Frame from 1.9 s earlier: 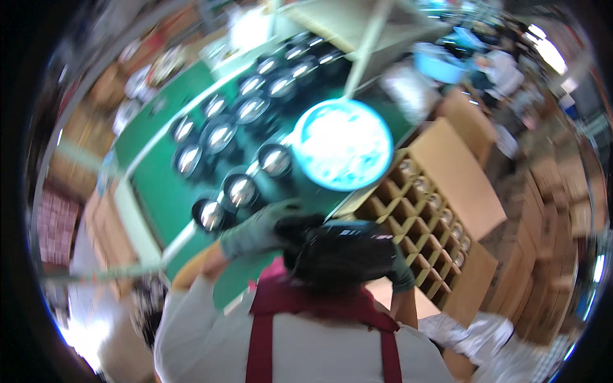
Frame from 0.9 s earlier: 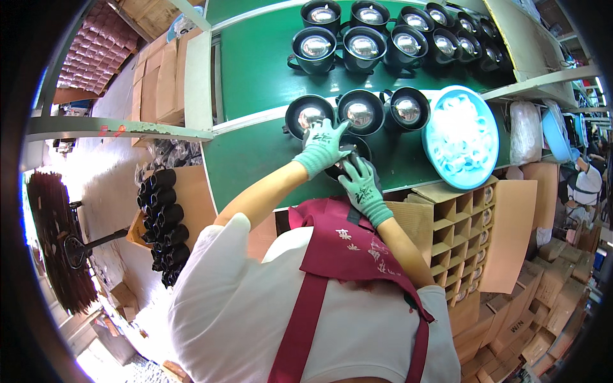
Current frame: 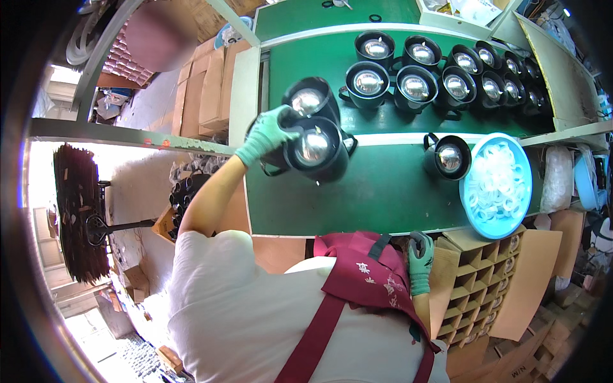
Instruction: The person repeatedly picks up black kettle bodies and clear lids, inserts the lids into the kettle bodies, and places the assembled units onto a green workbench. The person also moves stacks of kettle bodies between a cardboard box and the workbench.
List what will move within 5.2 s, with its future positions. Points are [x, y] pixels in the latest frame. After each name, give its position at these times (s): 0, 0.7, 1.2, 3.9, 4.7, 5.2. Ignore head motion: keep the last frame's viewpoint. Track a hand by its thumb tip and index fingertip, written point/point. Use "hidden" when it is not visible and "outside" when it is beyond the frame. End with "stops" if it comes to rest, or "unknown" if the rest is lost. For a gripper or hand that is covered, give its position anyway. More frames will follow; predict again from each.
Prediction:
black kettle body with silver liner: [270, 144] [297, 57] [301, 60] hidden hidden hidden
black kettle body with silver liner: [309, 101] [341, 57] [341, 55] hidden hidden hidden
black kettle body with silver liner: [316, 148] [324, 89] [326, 87] hidden hidden hidden
black kettle body with silver liner: [448, 158] [452, 157] [307, 146] hidden hidden hidden
left hand: [298, 132]/[295, 116] [322, 75]/[323, 50] [295, 151]/[298, 141] outside [241, 359]/[240, 355] [232, 348]/[233, 344]
right hand: [411, 242]/[413, 236] [443, 180]/[453, 165] [321, 173]/[310, 159] outside [257, 349]/[258, 340] [238, 335]/[240, 324]

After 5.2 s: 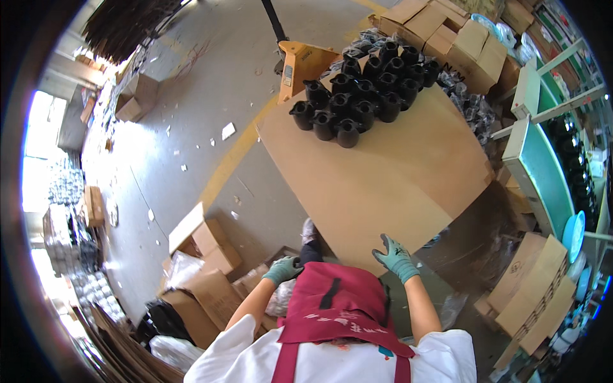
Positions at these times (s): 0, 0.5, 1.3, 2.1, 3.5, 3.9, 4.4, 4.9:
bunch of black kettle bodies: [324, 124] [324, 124] [316, 131] [298, 152] [344, 224] [383, 221] [452, 226] [507, 199]
bunch of black kettle bodies: [366, 108] [366, 108] [360, 140] [353, 152] [369, 322] [391, 333] [472, 306] [533, 242]
left hand: [304, 269]/[299, 262] [267, 191]/[262, 181] [309, 120]/[321, 104] [300, 140]/[319, 135] [327, 248]/[345, 239] [381, 250]/[394, 238] [469, 251]/[481, 244] [530, 221]/[541, 206]
right hand: [372, 253]/[384, 236] [329, 225]/[348, 209] [352, 143]/[361, 118] [350, 135]/[346, 121] [360, 342]/[374, 348] [389, 350]/[398, 360] [478, 329]/[489, 330] [550, 260]/[560, 254]

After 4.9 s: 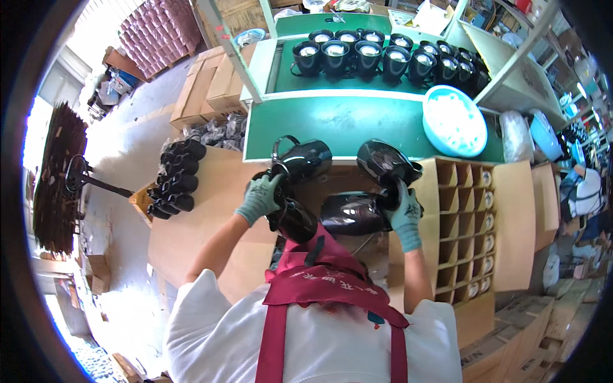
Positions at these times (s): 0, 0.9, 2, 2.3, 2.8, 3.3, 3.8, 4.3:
bunch of black kettle bodies: [292, 187] [353, 104] hidden hidden hidden hidden hidden hidden
bunch of black kettle bodies: [372, 191] [396, 112] hidden hidden hidden hidden hidden hidden
large cardboard sheet: [211, 220] [211, 220] [216, 229] [224, 220] [225, 226] [232, 245] [244, 247] [198, 206]
left hand: [278, 204]/[280, 175] [351, 99]/[361, 92] [298, 251]/[303, 253] [289, 239]/[298, 236] [282, 243]/[292, 240] [285, 303]/[284, 308] [269, 315]/[269, 320] [213, 195]/[195, 198]
right hand: [383, 203]/[398, 179] [398, 116]/[408, 97] [264, 202]/[265, 193] [260, 175]/[259, 161] [264, 166]/[270, 159] [280, 218]/[290, 216] [306, 248]/[315, 249] [243, 168]/[230, 149]

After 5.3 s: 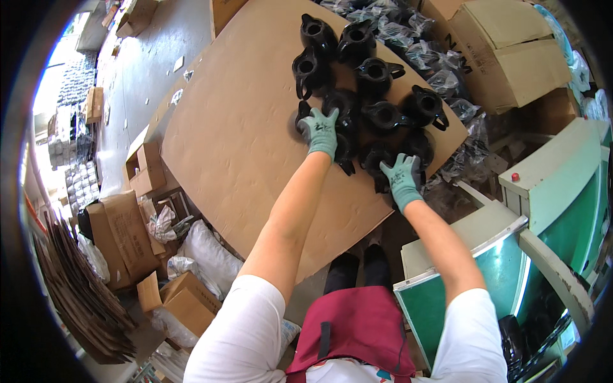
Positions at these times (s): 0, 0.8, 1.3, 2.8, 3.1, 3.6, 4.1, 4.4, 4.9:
bunch of black kettle bodies: [328, 123] [247, 284] [480, 333] hidden [519, 294] stops
bunch of black kettle bodies: [397, 161] [354, 365] [491, 351] hidden [487, 363] stops
silver glass liner: hidden hidden hidden outside [331, 378] outside outside outside outside
left hand: [326, 129]/[333, 110] [249, 289]/[233, 268] [447, 339]/[490, 328] outside outside [470, 353]/[471, 355] outside outside outside
right hand: [399, 171]/[384, 160] [357, 366]/[401, 349] [469, 354]/[508, 342] outside [334, 375]/[332, 379] outside outside outside outside

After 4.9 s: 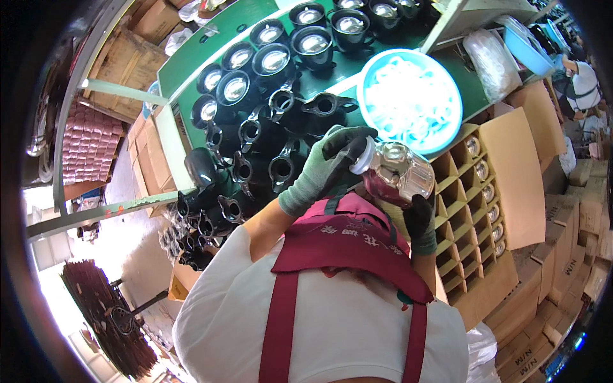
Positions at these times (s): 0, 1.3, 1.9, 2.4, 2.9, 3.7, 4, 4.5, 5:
silver glass liner: [396, 172] [420, 175] [411, 186] [310, 155] [182, 125] [182, 98] [187, 99] hidden hidden
clear plastic ring lid: [363, 156] [420, 147] hidden hidden hidden hidden hidden hidden hidden
black kettle body: [324, 109] [324, 110] [336, 157] [348, 180] [213, 137] [185, 101] [188, 102] hidden hidden
left hand: [363, 152]/[367, 135] [323, 102]/[324, 82] [293, 142]/[304, 125] [306, 169]/[315, 138] [207, 168]/[184, 144] [195, 110]/[181, 102] [195, 109]/[189, 104] [377, 107]/[385, 98] [384, 122]/[385, 114]
right hand: [404, 202]/[416, 173] [397, 205]/[408, 188] [405, 197]/[407, 166] [383, 191]/[391, 162] [260, 154]/[254, 139] [333, 176]/[332, 162] [411, 214]/[417, 206] [480, 245]/[489, 248] [482, 237]/[489, 237]

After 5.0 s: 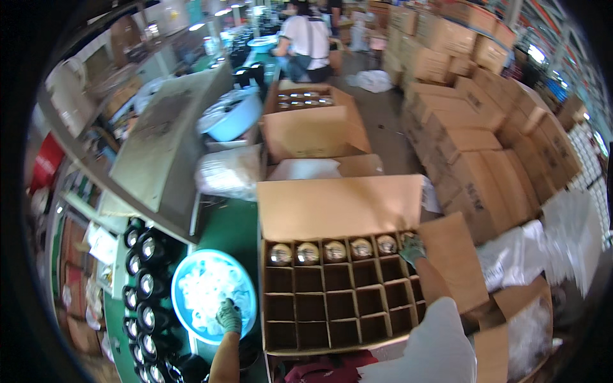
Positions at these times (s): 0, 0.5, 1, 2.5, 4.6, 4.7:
silver glass liner: [408, 240] [405, 238] [403, 240] outside hidden hidden
clear plastic ring lid: hidden hidden [229, 308] [222, 382] hidden hidden
black kettle body: [232, 362] [232, 362] [232, 362] [232, 362] outside outside
left hand: [233, 314]/[227, 310] [242, 315]/[236, 308] [239, 310]/[232, 305] outside/[213, 381] outside outside
right hand: [391, 249]/[397, 236] [401, 249]/[408, 228] [404, 249]/[411, 229] outside/[266, 363] outside/[216, 372] outside/[215, 374]

